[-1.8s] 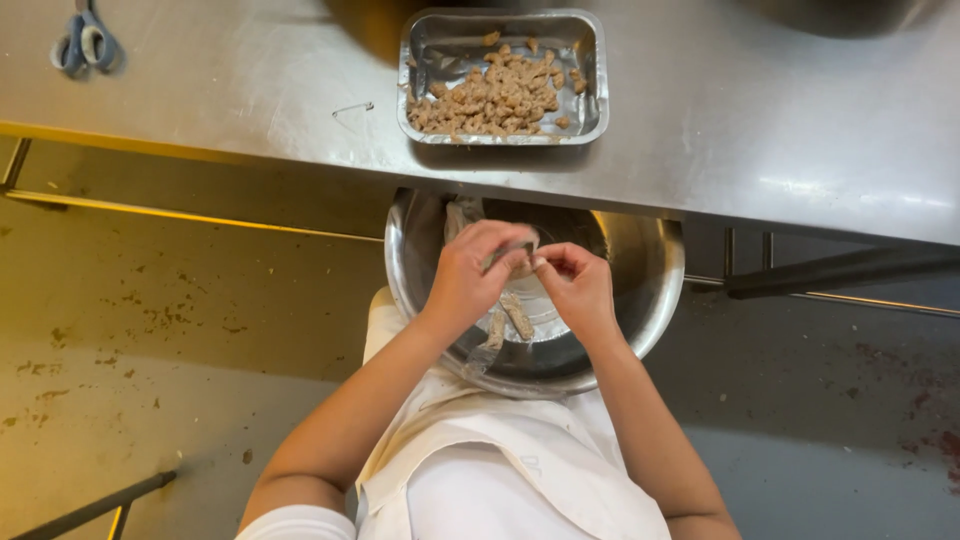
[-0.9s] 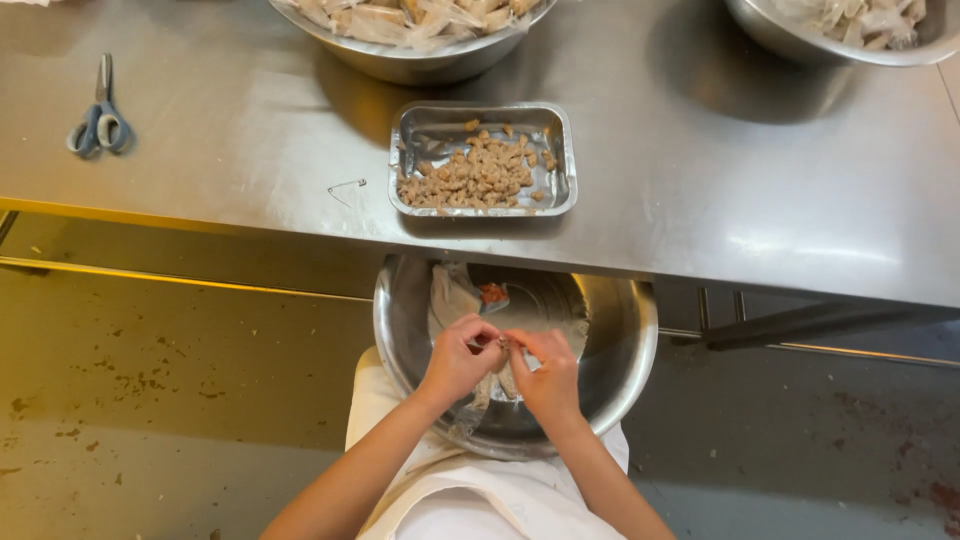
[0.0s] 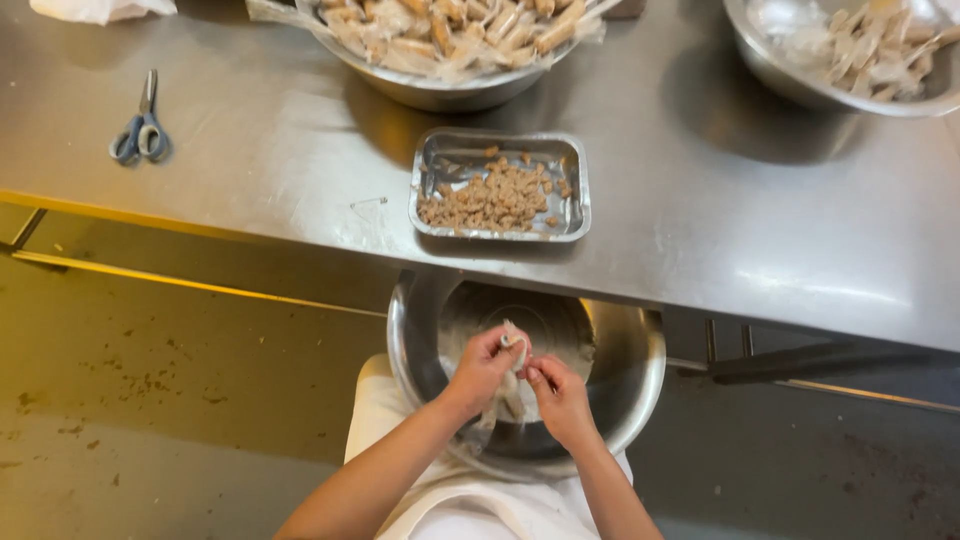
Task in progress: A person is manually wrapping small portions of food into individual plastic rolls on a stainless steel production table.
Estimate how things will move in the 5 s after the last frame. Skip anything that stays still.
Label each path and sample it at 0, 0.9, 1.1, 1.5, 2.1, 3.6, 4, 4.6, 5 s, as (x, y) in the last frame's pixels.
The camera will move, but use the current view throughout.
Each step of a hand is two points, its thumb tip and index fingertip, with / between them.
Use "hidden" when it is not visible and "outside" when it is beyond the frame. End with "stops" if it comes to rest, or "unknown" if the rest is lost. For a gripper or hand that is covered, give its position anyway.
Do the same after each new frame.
plastic-wrapped food roll: (513, 403) (504, 373) (502, 370) (517, 391) (513, 368) (515, 356) (515, 381) (524, 380) (555, 385)
left hand: (520, 340)/(522, 350) (483, 303)/(486, 289) (497, 356)/(491, 357) (494, 292)/(504, 315) (503, 365)/(504, 357) (518, 337)/(522, 329) (510, 382)/(508, 379) (517, 377)/(517, 376) (511, 334)/(497, 311)
right hand: (529, 372)/(520, 378) (486, 371)/(488, 369) (507, 349)/(506, 345) (519, 362)/(510, 366) (513, 366)/(511, 369) (515, 358)/(516, 346) (520, 376)/(521, 365) (524, 381)/(517, 374) (560, 363)/(550, 361)

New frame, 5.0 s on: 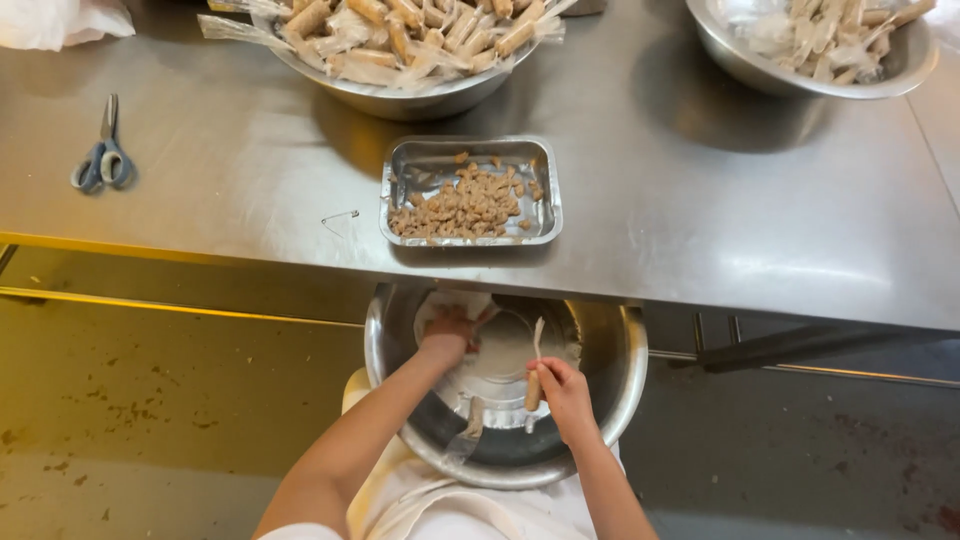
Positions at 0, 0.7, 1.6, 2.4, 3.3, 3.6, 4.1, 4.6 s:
large steel bowl heaped with wrapped rolls: (402, 42) (402, 42) (393, 3) (390, 14) (393, 21) (417, 80) stops
floral cloth: (454, 316) (478, 405) (448, 334) stops
plastic-wrapped food roll: (533, 388) (507, 375) hidden hidden hidden hidden hidden hidden
plastic-wrapped food roll: (474, 417) (474, 417) (474, 417) (474, 417) (474, 417) (474, 417) (485, 404) (499, 388)
left hand: (490, 340)/(475, 318) (491, 332)/(496, 334) (308, 188)/(296, 182) (306, 190)/(295, 184) (300, 189)/(291, 184) (311, 191)/(299, 184) (495, 387)/(479, 384) (496, 391)/(499, 375)
right hand: (540, 366)/(529, 365) (516, 381)/(509, 389) (459, 96)/(464, 87) (427, 130)/(434, 81) (298, 100)/(310, 72) (364, 177)/(357, 152) (519, 412)/(518, 408) (502, 405)/(498, 380)

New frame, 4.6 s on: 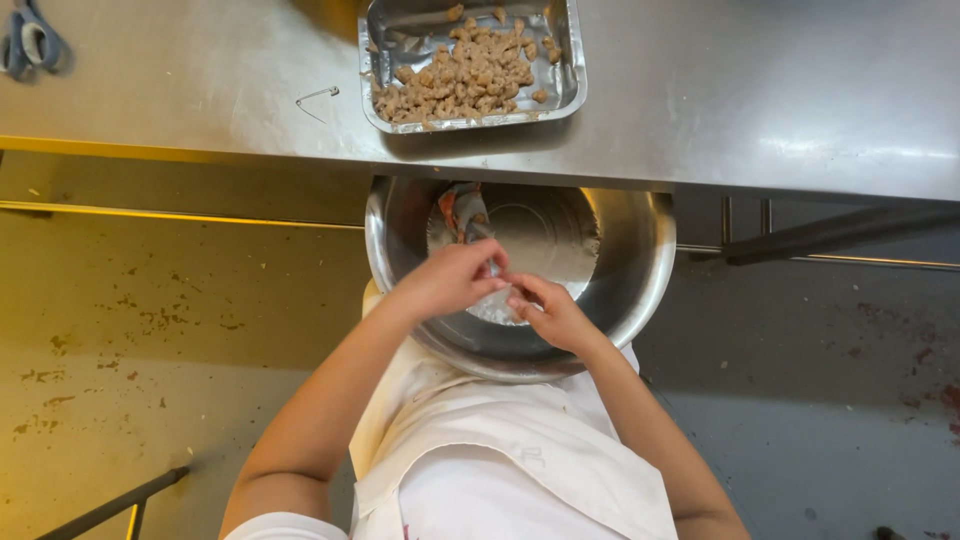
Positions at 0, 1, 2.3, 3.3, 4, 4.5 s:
plastic-wrapped food roll: (507, 285) (521, 312) (535, 252) (514, 277) (525, 300) (550, 304)
left hand: (503, 289)/(506, 271) (488, 255)/(481, 226) (525, 268)/(514, 238) (503, 278)/(500, 280) (512, 297)/(509, 303) (494, 274)/(500, 269)
right hand: (510, 303)/(506, 277) (519, 279)/(507, 293) (528, 251)/(528, 258) (519, 274)/(517, 269) (528, 298)/(518, 293) (559, 282)/(546, 291)

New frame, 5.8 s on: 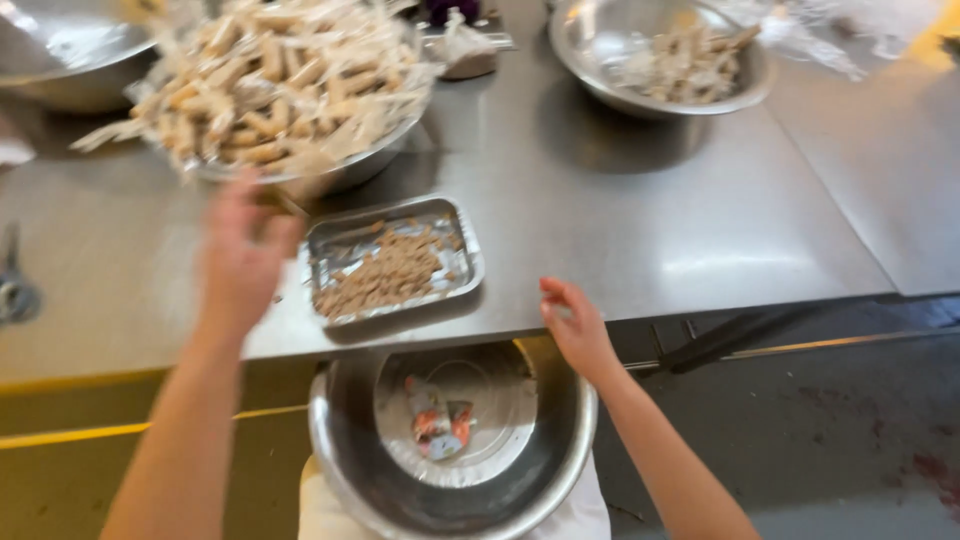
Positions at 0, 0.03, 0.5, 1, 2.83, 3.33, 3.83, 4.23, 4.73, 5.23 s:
wide shallow steel bowl: (660, 52) (660, 52) (665, 39) (661, 79) (665, 441) (685, 467) (718, 278) (734, 183) (675, 108) (675, 108)
floral cloth: (437, 422) (437, 422) (437, 422) (437, 422) outside outside (514, 357) (456, 465) (448, 462) (426, 473)
bunch of loosely wrapped rolls: (682, 66) (682, 66) (694, 51) (682, 85) (587, 364) (439, 413) stops
left hand: (291, 220)/(258, 177) (277, 224)/(249, 185) (266, 291)/(249, 277) (262, 289)/(254, 283) outside outside/(506, 510) (518, 364)/(516, 324) (465, 467)/(467, 424) (429, 470)/(423, 422) (403, 472)/(396, 457)
right hand: (544, 309)/(546, 282) (556, 294)/(558, 269) (626, 132)/(643, 95) (662, 154)/(665, 159) unknown

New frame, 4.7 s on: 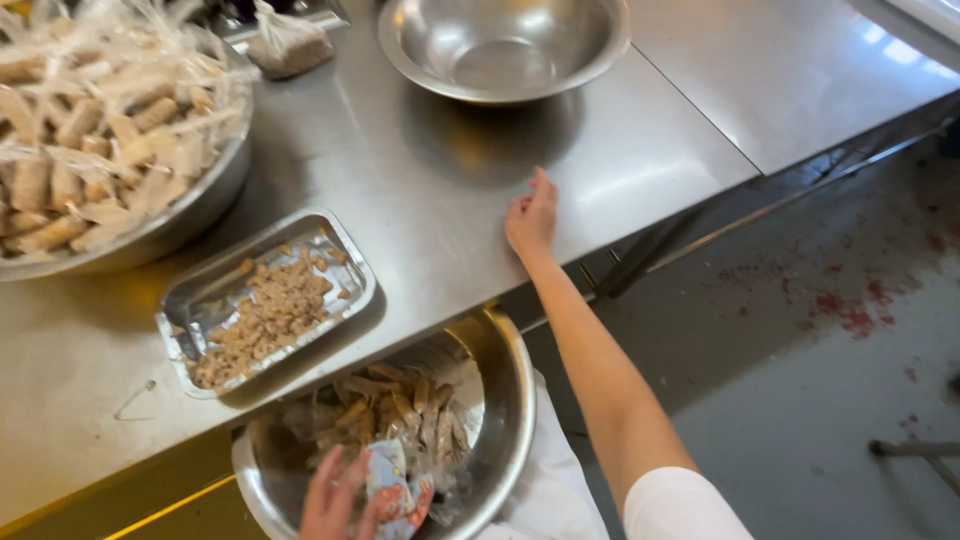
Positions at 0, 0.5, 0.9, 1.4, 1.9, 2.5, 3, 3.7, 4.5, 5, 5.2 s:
rectangular metal tray of filling: (266, 303) (266, 303) (266, 303) (266, 303) (266, 303) (266, 303) (266, 303) (276, 292) (313, 313) (276, 319) (279, 314)
deep steel basin: (386, 435) (386, 435) (386, 435) (395, 446) (406, 447) (406, 455) stops
bunch of loosely wrapped rolls: (398, 428) (398, 428) (398, 428) (398, 428) (392, 432) (380, 473) stops
left hand: (381, 499)/(360, 455) (368, 502)/(357, 489) (365, 485)/(363, 473) (356, 480)/(355, 464) (288, 496)/(257, 498) (330, 521)/(317, 508) (242, 438)/(199, 420) (289, 416)/(268, 403) (241, 372)/(237, 352) (344, 364)/(334, 354) (359, 380)/(361, 375)
right hand: (524, 196)/(547, 173) (506, 232)/(504, 211) (511, 230)/(501, 223) (521, 242)/(516, 228) (505, 369)/(520, 360) (414, 398)/(436, 388) (406, 360)/(401, 340) (376, 284)/(385, 267) (387, 344)/(390, 310) (439, 370)/(436, 355) (452, 412)/(424, 404)

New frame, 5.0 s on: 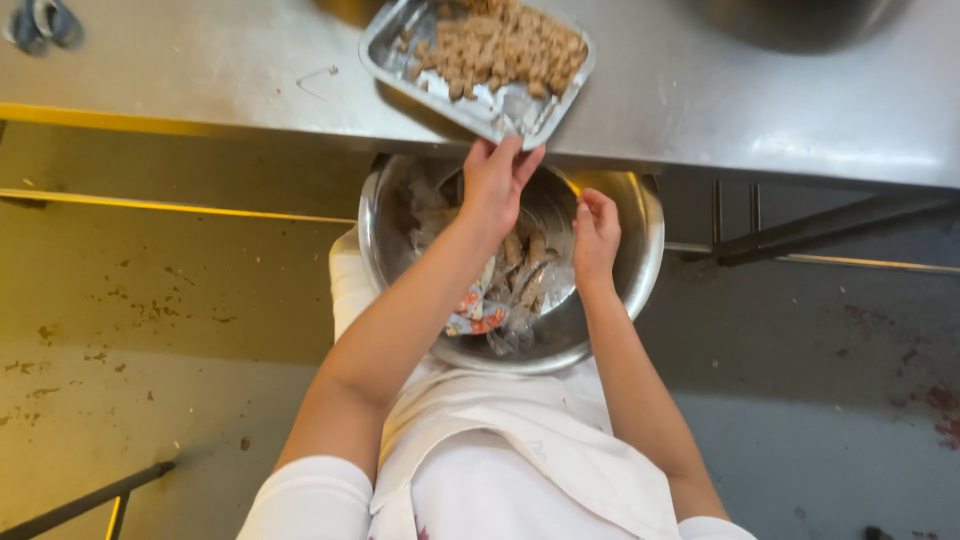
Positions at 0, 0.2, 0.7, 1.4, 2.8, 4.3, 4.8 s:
plastic-wrapped food roll: hidden hidden hidden (490, 307) (518, 271) (504, 316) (491, 272)
left hand: (521, 142)/(509, 131) (521, 168)/(520, 167) (487, 289)/(488, 284) (455, 210)/(466, 217) (520, 264)/(528, 279) (501, 281)/(501, 275) (493, 283)/(493, 277)
right hand: (584, 209)/(588, 194) (557, 260)/(539, 238) (503, 241)/(505, 233) (495, 281)/(485, 292) (526, 247)/(518, 248) (503, 294)/(493, 291) (504, 290)/(497, 297)

